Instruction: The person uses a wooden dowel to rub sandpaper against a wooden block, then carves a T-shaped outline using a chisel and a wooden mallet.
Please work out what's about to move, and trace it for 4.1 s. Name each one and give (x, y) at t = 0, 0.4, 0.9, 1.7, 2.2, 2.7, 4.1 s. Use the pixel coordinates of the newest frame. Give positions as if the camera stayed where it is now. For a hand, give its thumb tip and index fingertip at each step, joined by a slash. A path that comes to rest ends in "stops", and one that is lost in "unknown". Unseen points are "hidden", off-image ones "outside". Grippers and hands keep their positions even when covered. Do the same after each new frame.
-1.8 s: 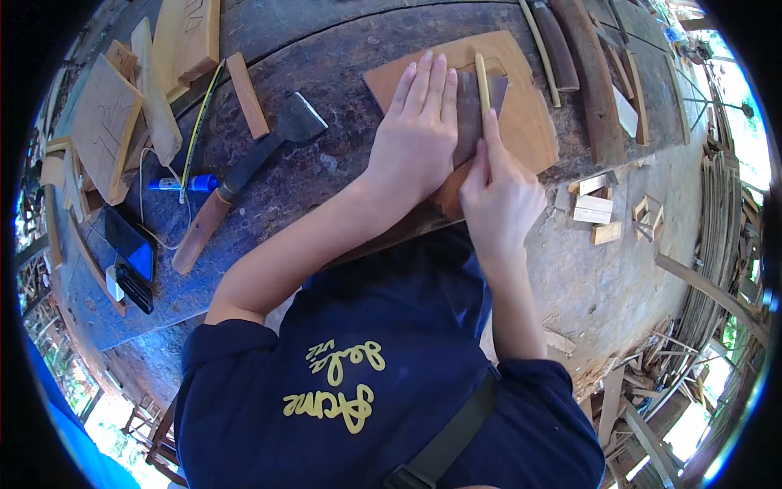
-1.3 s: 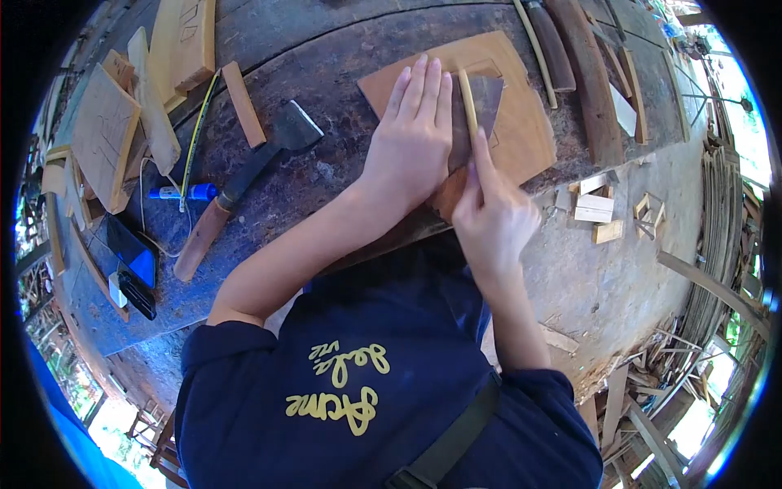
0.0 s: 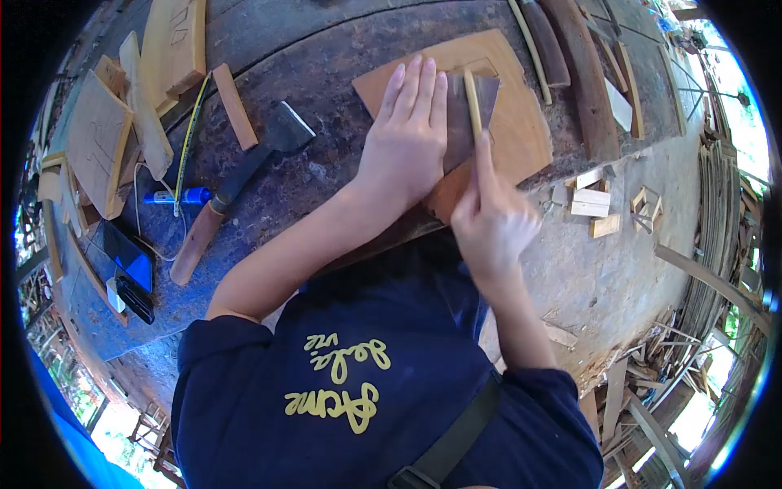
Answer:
pale wooden dowel: (477, 125) (480, 115) (481, 134) (487, 120) (487, 135) (492, 112) (498, 124)
right hand: (475, 180)/(484, 132) (477, 166)/(485, 117) (477, 191)/(488, 144) (486, 171)/(496, 124) (487, 184)/(499, 137) (493, 151)/(498, 116) (494, 170)/(506, 124)

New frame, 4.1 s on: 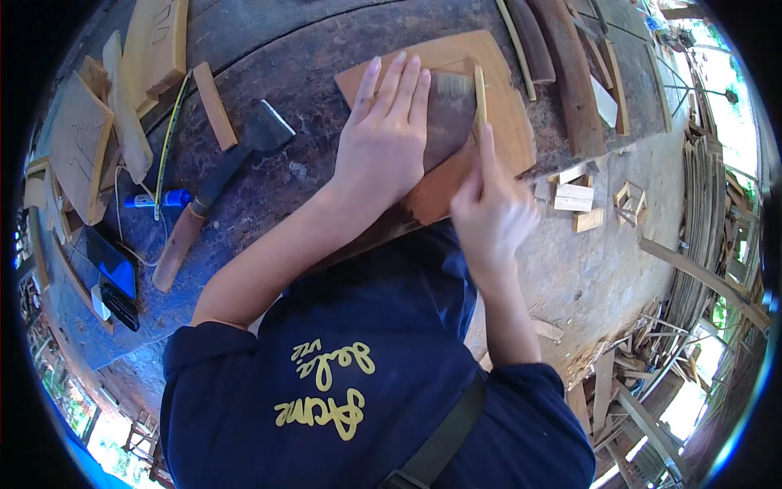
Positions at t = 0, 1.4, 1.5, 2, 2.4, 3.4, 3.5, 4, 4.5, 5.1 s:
pale wooden dowel: (481, 120) (515, 158) (513, 156) (524, 151) (576, 185) (467, 120) (463, 110) (459, 137) (455, 128) (448, 119)
right hand: (478, 166)/(490, 120) (529, 186)/(495, 148) (528, 187)/(490, 149) (548, 179)/(525, 141) (603, 181)/(581, 168) (465, 165)/(475, 121) (464, 158)/(472, 111) (453, 192)/(460, 144) (451, 178)/(455, 134) (447, 170)/(449, 124)

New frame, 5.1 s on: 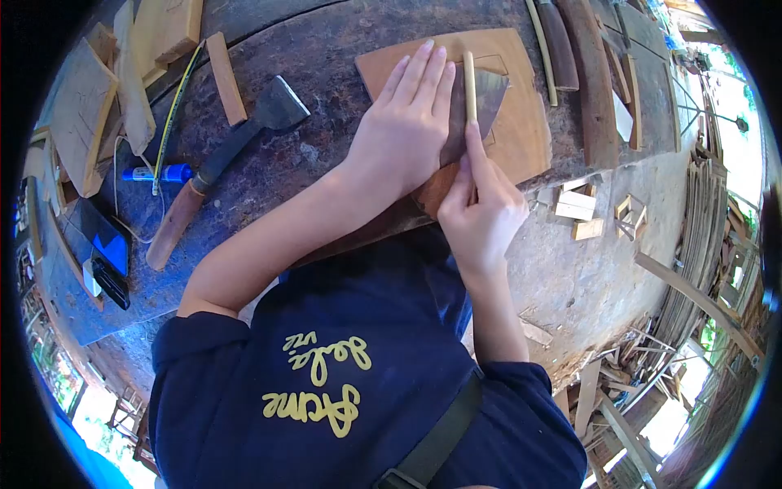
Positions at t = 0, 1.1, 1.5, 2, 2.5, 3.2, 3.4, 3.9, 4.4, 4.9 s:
pale wooden dowel: (472, 115) (470, 142) (493, 132) (477, 140) (471, 132) (477, 148) (479, 125) (488, 150) (490, 140) (495, 140)
right hand: (465, 166)/(473, 121) (462, 204)/(481, 143) (497, 171)/(514, 135) (470, 177)/(486, 142) (466, 182)/(481, 133) (466, 197)/(482, 150) (467, 172)/(485, 126) (478, 200)/(495, 156) (483, 184)/(498, 144) (487, 187)/(507, 146)

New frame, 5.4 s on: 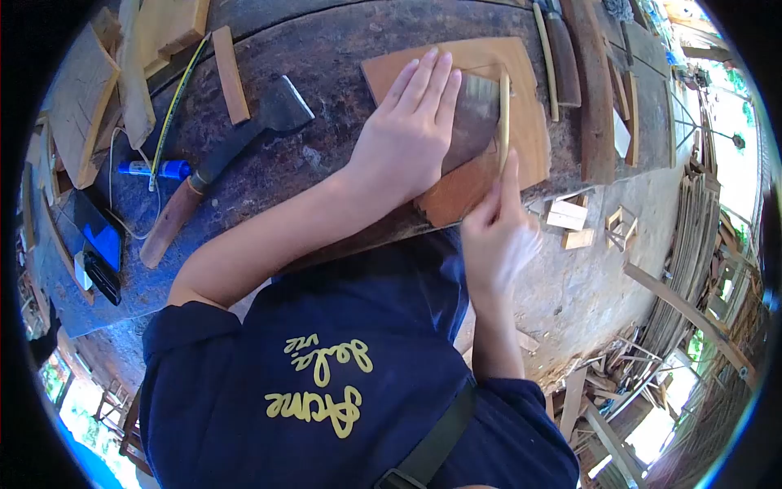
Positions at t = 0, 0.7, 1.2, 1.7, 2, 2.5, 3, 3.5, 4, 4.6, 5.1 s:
pale wooden dowel: (503, 144) (503, 140) (543, 163) (496, 153) (428, 164) (392, 190) (465, 252) (477, 245) (243, 57) (286, 67) (286, 67)
dark sandpaper sheet: (466, 119) (468, 117) (453, 114) (453, 114) (453, 114) (453, 114) (453, 114) (453, 114) (453, 114) (319, 23) (278, 24)
wide chisel with reddish wooden handle: (204, 175) (204, 175) (204, 175) (204, 175) (204, 175) (204, 175) (204, 175) (204, 175) (204, 175) (195, 189) (214, 161)
left hand: (436, 121)/(453, 75) (439, 119)/(455, 71) (457, 121)/(461, 47) (444, 172)/(455, 124) (462, 197)/(470, 183) (368, 195)/(362, 179) (427, 284)/(425, 278) (421, 300)/(404, 286) (237, 142)/(212, 121) (177, 203)/(164, 195) (188, 243)/(158, 234)
right hand: (489, 194)/(514, 155) (494, 178)/(519, 147) (562, 203)/(541, 170) (526, 212)/(492, 202) (464, 236)/(423, 256) (442, 249)/(426, 254) (478, 279)/(466, 273) (542, 278)/(532, 265) (542, 183)/(524, 166) (358, 40)/(357, 16) (317, 64)/(313, 32)

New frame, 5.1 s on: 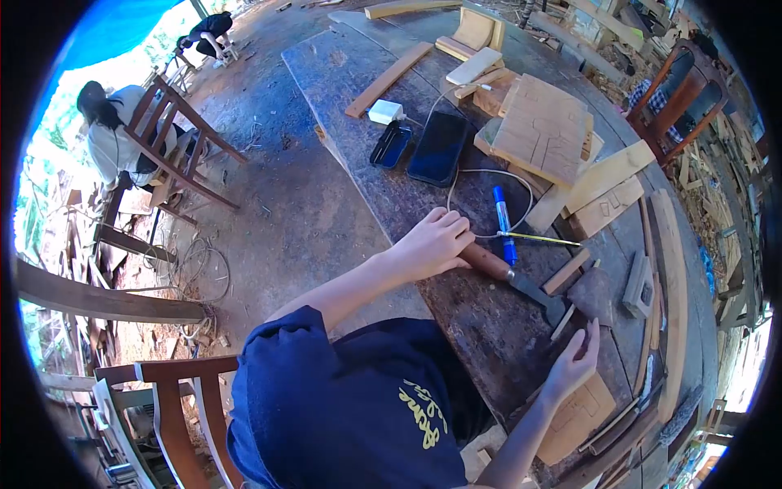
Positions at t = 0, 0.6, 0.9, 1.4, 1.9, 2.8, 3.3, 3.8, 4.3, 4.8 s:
wooden board with T outline: (574, 416) (574, 416) (574, 416) (562, 411) (559, 408) (556, 405) stops
wide chisel with reddish wooden handle: (516, 279) (563, 289) (568, 286) (549, 285) (583, 356) (532, 309) (553, 308) stops
narrow chisel with dark wooden handle: (630, 417) (630, 417) (630, 417) (630, 417) (630, 417) (616, 478) (604, 456) (608, 441) (606, 438) (589, 455)
left hand: (463, 266)/(469, 240) (563, 279)/(572, 213) (602, 266)/(605, 236) (579, 253)/(563, 264) (621, 358)/(609, 349) (504, 321)/(541, 334) (540, 393)/(583, 378) unknown
right hand: (584, 332)/(596, 319) (588, 336)/(602, 326) (606, 344)/(617, 333) (564, 427)/(587, 427) (555, 421)/(582, 431) outside outside outside/(655, 465) outside/(643, 472) outside

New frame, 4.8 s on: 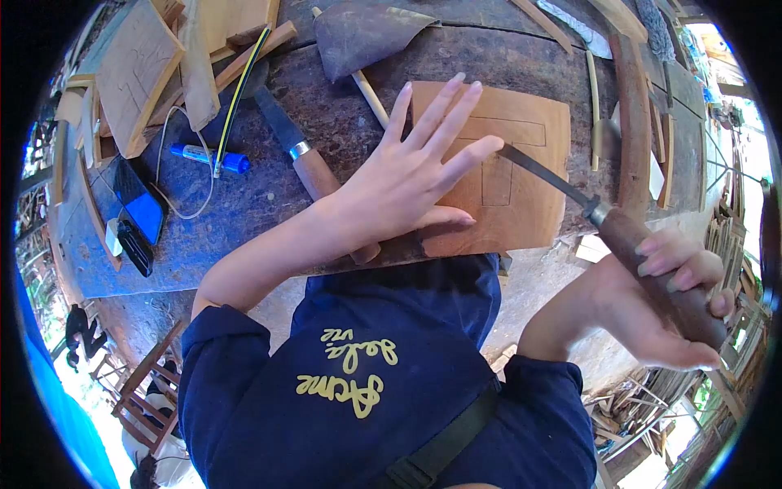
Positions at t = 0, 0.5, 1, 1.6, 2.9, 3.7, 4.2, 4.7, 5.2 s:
narrow chisel with dark wooden handle: (615, 226) (576, 253) (541, 267) (534, 269) (543, 268) (598, 243) (608, 224) (557, 264) (601, 250)
left hand: (471, 219)/(497, 136) (467, 214)/(511, 174) (465, 218)/(494, 195) (467, 222)/(497, 194) (474, 233)/(513, 186) unknown
right hand: (699, 390)/(718, 291) (562, 363)/(584, 244) (492, 348)/(540, 252) (492, 340)/(537, 264) (524, 331)/(553, 263) (639, 275)/(623, 266) (625, 267)/(627, 255) (576, 279)/(574, 281) (616, 235)/(610, 249)

